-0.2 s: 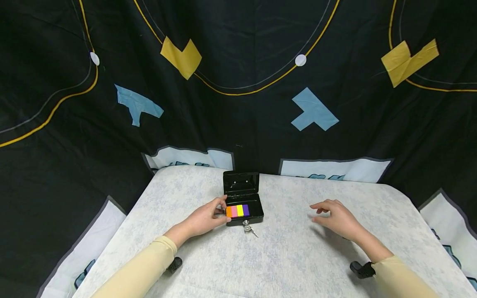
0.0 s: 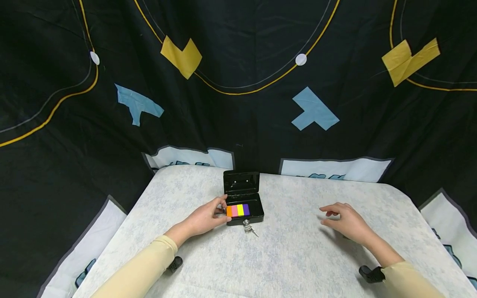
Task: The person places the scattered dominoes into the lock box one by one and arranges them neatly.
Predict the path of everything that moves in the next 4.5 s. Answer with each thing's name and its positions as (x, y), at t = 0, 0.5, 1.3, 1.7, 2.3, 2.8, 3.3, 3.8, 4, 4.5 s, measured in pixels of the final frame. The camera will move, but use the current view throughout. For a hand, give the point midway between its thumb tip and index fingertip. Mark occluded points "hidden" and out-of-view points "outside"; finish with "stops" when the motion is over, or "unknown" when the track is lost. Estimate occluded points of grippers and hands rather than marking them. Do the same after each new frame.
right hand: (313, 214) (323, 218) (336, 228) (339, 229) (345, 234) (347, 236) (345, 237) (343, 240) (340, 236) (335, 233)

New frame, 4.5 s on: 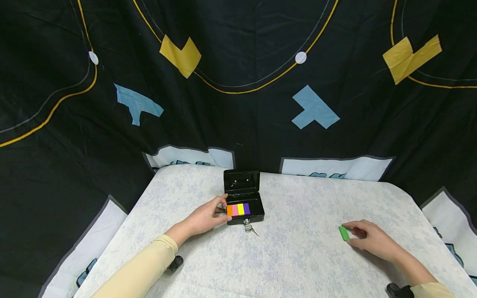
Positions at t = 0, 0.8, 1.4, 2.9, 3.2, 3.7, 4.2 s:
green domino: (344, 233) (343, 232) (343, 232) (343, 232) (342, 231) (337, 223) (325, 216)
right hand: (335, 232) (336, 231) (337, 230) (336, 231) (335, 230) (330, 221) (319, 215)

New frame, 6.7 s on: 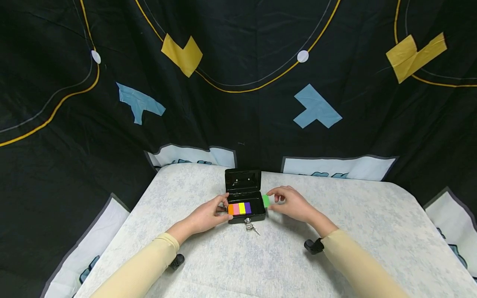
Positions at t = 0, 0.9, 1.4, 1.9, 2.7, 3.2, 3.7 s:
green domino: (266, 201) (256, 202) (253, 203) stops
right hand: (262, 201) (252, 201) (249, 204) stops

